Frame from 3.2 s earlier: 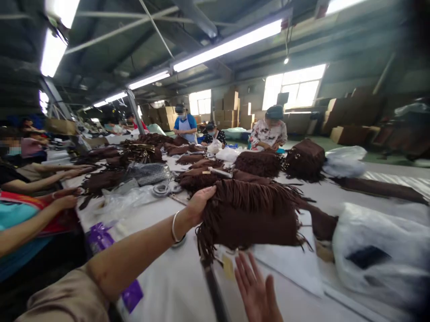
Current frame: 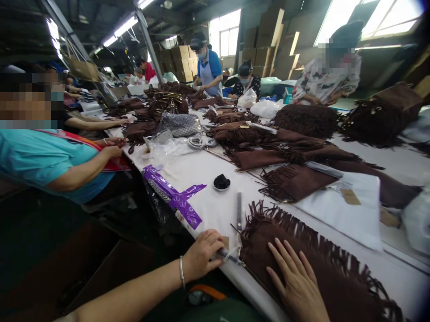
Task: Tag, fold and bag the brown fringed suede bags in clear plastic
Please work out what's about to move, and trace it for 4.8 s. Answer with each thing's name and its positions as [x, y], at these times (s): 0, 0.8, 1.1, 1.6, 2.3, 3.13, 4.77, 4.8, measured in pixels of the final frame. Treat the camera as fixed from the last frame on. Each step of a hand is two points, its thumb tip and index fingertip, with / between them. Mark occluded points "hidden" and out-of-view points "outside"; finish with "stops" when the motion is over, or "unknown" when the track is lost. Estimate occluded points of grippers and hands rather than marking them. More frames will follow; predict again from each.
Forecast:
kraft paper hang tag: [224, 242] [217, 246] [220, 256] [218, 221] [210, 242] [280, 254] [297, 265] [297, 265]
left hand: [222, 262]/[225, 250] [224, 253]/[231, 237] [227, 250]/[228, 231] [220, 217]/[221, 208] [215, 240]/[217, 228] [221, 219]/[226, 220] [247, 263]/[257, 277] [247, 263]/[257, 277]
right hand: [270, 271]/[273, 245] [243, 256]/[238, 256] [237, 252]/[240, 256] [229, 266]/[227, 255] [241, 273]/[240, 246] [274, 258]/[278, 239] [271, 278]/[262, 257] [271, 278]/[262, 257]

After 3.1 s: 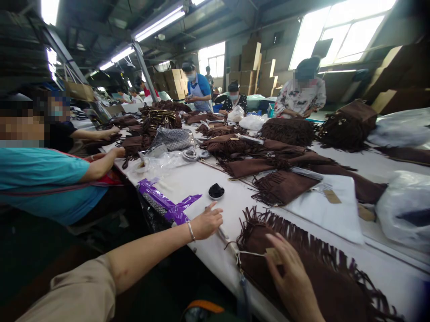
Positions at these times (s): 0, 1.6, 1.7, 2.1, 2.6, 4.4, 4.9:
brown fringed suede bag: [306, 271] [305, 270] [305, 271] [308, 269] [305, 263] [334, 286] [318, 267]
kraft paper hang tag: [274, 256] [290, 264] stops
left hand: [217, 227]/[222, 228] [244, 267]/[255, 281] [244, 267]/[255, 281] [260, 247]/[268, 252] [255, 225]/[269, 235] outside [314, 293]/[320, 307]
right hand: [268, 259]/[270, 240] [269, 283]/[258, 261] [269, 283]/[258, 261] [285, 286]/[269, 264] [279, 288]/[269, 267] outside/[403, 299] [328, 300]/[329, 272]

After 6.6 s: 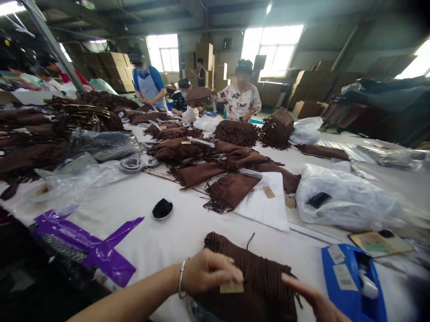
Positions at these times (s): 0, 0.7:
left hand: [231, 275]/[240, 278] [221, 274]/[230, 265]

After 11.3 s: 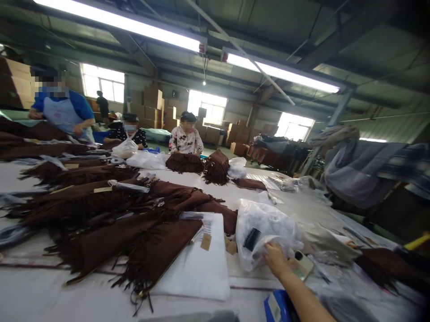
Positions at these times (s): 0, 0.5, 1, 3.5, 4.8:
clear plastic packaging bag: [202, 317] [202, 317] [202, 317] outside outside
small white desiccant packet: hidden [282, 257] outside hidden hidden
right hand: [264, 251]/[263, 247] [286, 251]/[285, 257] outside [281, 321]/[269, 301] unknown

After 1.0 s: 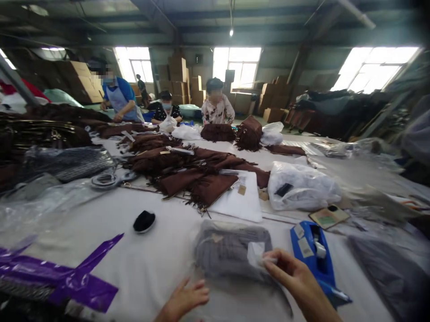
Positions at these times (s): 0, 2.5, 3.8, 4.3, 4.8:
brown fringed suede bag: [233, 252] [234, 240] [244, 268] [242, 263] [240, 260]
clear plastic packaging bag: [236, 267] [227, 238] [243, 288] [238, 286] [240, 291]
right hand: [266, 261]/[266, 264] [301, 225]/[293, 218] unknown

